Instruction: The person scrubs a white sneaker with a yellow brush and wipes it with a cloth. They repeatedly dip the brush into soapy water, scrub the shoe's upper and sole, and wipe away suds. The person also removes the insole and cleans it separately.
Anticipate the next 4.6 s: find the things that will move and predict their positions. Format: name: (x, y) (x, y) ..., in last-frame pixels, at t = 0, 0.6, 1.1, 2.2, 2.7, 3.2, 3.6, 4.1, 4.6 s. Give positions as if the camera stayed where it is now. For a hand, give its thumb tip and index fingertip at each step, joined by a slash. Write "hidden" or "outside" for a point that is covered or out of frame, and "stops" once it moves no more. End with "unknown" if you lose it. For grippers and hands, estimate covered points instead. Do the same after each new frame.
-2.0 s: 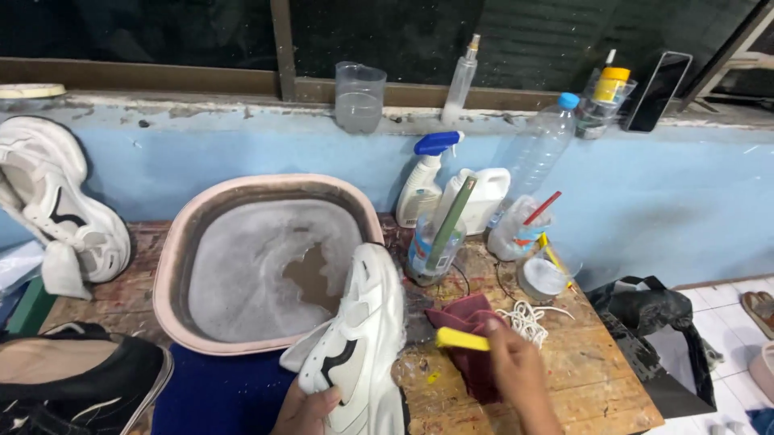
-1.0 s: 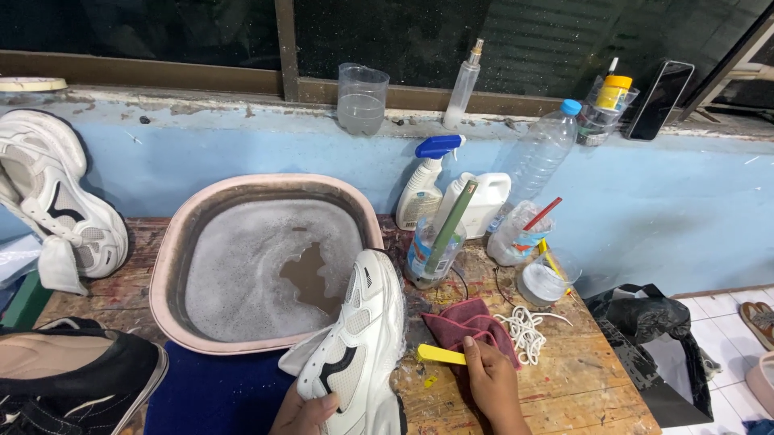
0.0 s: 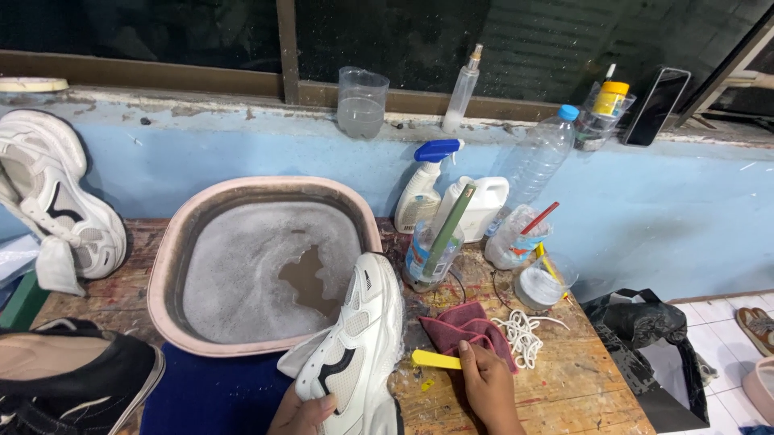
white sneaker with black stripe: (358, 349) (356, 349) (357, 349) (361, 374) (366, 379) (365, 381) (363, 383) (352, 381) (345, 384)
yellow brush: (449, 362) (448, 364) (448, 364) (456, 334) (421, 327) (407, 358) (412, 318) (390, 324) (365, 351)
left hand: (329, 401)/(327, 363) (330, 399)/(334, 358) (332, 399)/(336, 353) (337, 401)/(351, 357) (343, 406)/(360, 362) (339, 402)/(359, 358) (337, 402)/(359, 360) (320, 379)/(359, 354) (312, 374)/(348, 340)
right hand: (463, 344)/(474, 374) (460, 345)/(472, 376) (462, 346)/(471, 376) (475, 294)/(492, 324) (432, 287)/(445, 288) (412, 302)/(442, 318) (421, 282)/(438, 293) (400, 289)/(416, 299) (363, 306)/(388, 325)

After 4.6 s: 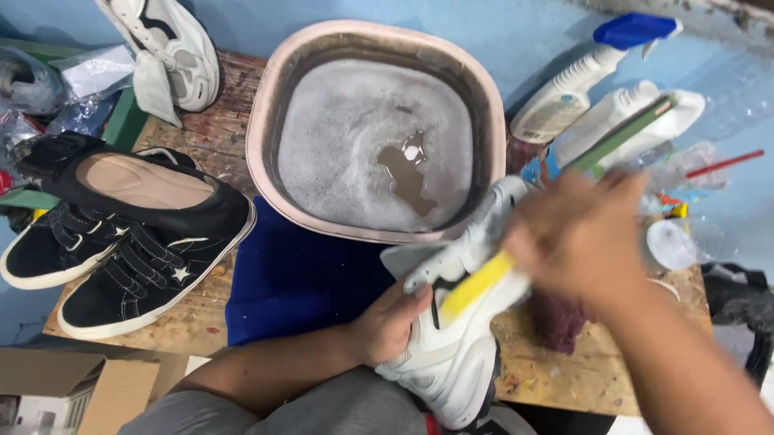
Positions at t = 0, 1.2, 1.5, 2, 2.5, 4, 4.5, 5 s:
white sneaker with black stripe: (460, 302) (466, 300) (465, 303) (462, 298) (439, 255) (432, 237) (441, 248) (428, 238)
yellow brush: (490, 274) (485, 316) (494, 305) (637, 280) (547, 418) stops
maroon cloth: (559, 320) (559, 320) (559, 320) (559, 320) (570, 305) (452, 298) (621, 341) (460, 333)
left hand: (427, 282)/(467, 253) (423, 283)/(455, 268) (422, 285)/(455, 279) (411, 281)/(441, 256) (380, 261)/(405, 239) (380, 243)/(402, 223) (390, 274)/(409, 266) (386, 278)/(384, 248)
right hand: (513, 226)/(525, 253) (548, 253)/(543, 266) (536, 249)/(554, 275) (683, 241)/(675, 290) (568, 294)/(588, 274) (446, 296)/(468, 305) (570, 334)/(577, 301) (435, 363)/(470, 329)

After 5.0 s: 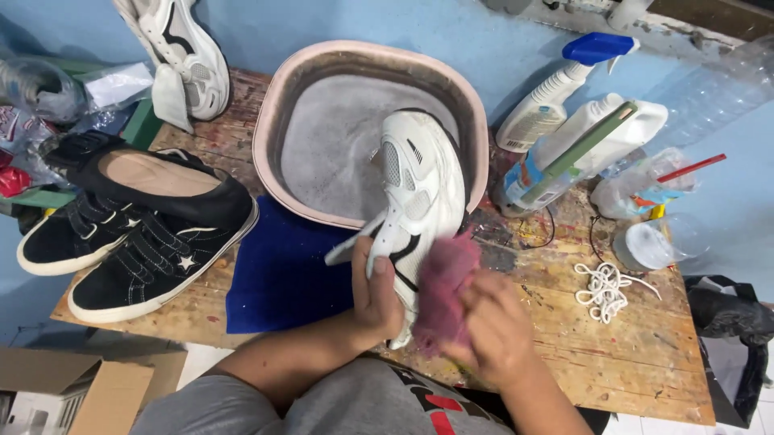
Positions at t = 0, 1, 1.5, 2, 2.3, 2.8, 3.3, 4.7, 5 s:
white sneaker with black stripe: (420, 224) (428, 227) (414, 221) (409, 215) (411, 223) (440, 233) (450, 230) stops
maroon cloth: (445, 294) (457, 375) (510, 294) (580, 347) (613, 321) (580, 314) stops
left hand: (381, 259)/(379, 235) (378, 237)/(397, 213) (365, 226)/(379, 209) (356, 213)/(375, 204) (355, 204)/(376, 206) (383, 216)/(403, 194) (410, 234)/(406, 206) (472, 332)/(453, 303) (449, 348)/(431, 310)
right hand: (425, 336)/(457, 304) (468, 384)/(479, 377) (472, 354)/(483, 331) (585, 376)/(566, 326) (600, 320)/(637, 318) (498, 358)/(516, 285) (516, 339)/(522, 289) (540, 320)/(536, 275) (497, 276)/(507, 264)

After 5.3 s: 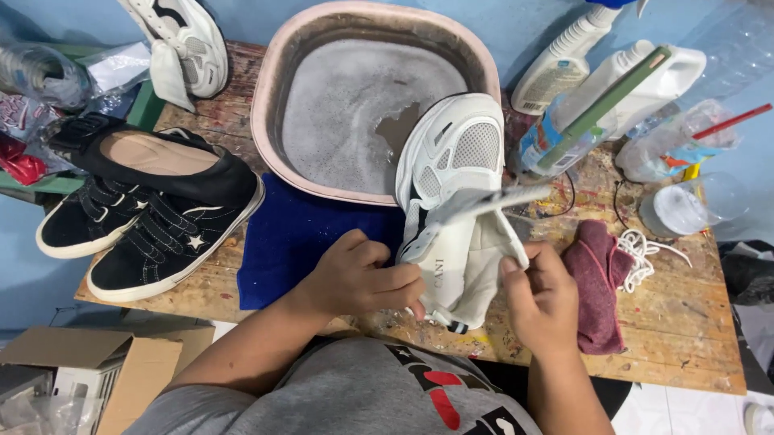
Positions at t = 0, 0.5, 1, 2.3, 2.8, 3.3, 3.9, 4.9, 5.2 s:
yellow brush: (512, 293) (512, 293) (512, 293) (498, 265) (575, 233) outside (575, 126) (574, 132) (523, 134)
left hand: (433, 320)/(415, 285) (446, 333)/(438, 309) (456, 288)/(444, 272) (431, 282)/(423, 266) (428, 194)/(403, 144) (461, 197)/(463, 111) (470, 186)/(477, 114) (458, 176)/(474, 101) (459, 172)/(474, 97)
right hand: (509, 262)/(503, 261) (488, 282)/(493, 271) (482, 291)/(500, 262) (501, 284)/(508, 271) (590, 261)/(595, 247) outside (601, 128)/(575, 124) (612, 103)/(608, 136) (582, 103)/(574, 133)

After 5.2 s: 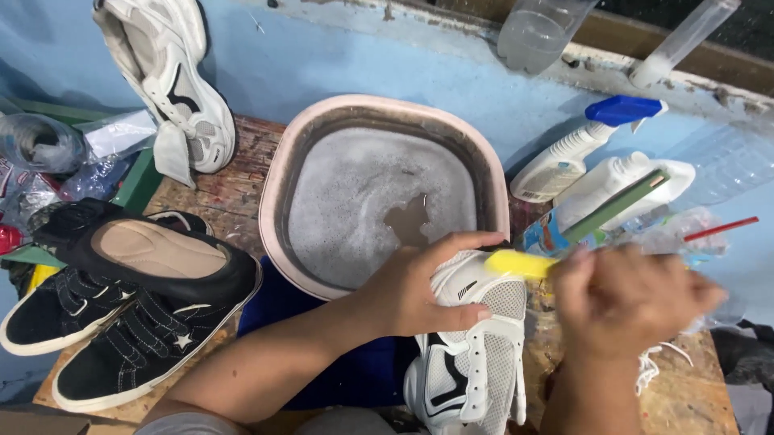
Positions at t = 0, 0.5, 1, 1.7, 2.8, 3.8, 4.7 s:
yellow brush: (541, 267) (518, 271) (512, 276) (553, 276) (567, 278) (520, 285) (525, 263)
left hand: (482, 317)/(496, 238) (484, 319)/(499, 238) (482, 321)/(498, 241) (482, 319)/(494, 241) (486, 319)/(493, 246) (484, 316)/(486, 240) (475, 313)/(488, 252)
right hand: (602, 251)/(591, 269) (588, 251)/(596, 263) (585, 269)/(602, 276) (622, 268)/(619, 279) (620, 257)/(601, 308) (544, 282)/(532, 313) (586, 234)/(582, 284)

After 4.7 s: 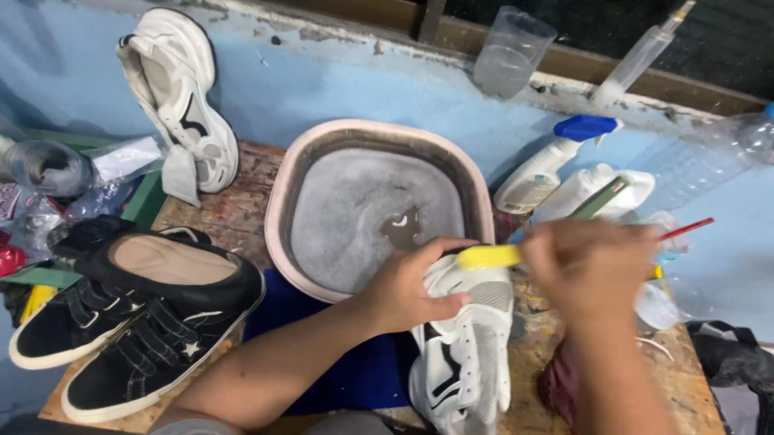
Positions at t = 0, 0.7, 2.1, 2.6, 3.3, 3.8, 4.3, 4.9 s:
white sneaker with black stripe: (466, 344) (459, 336) (462, 335) (465, 321) (538, 259) (522, 260) stops
yellow brush: (505, 255) (511, 259) (546, 265) (546, 305) (546, 366) stops
left hand: (464, 301)/(473, 247) (462, 298)/(473, 243) (460, 299)/(468, 244) (460, 286)/(465, 228) (400, 202)/(393, 209) (380, 207)/(365, 222) (379, 222)/(378, 216) (355, 239)/(370, 224)
right hand: (554, 227)/(555, 271) (563, 237)/(551, 271) (587, 267)/(587, 291) unknown

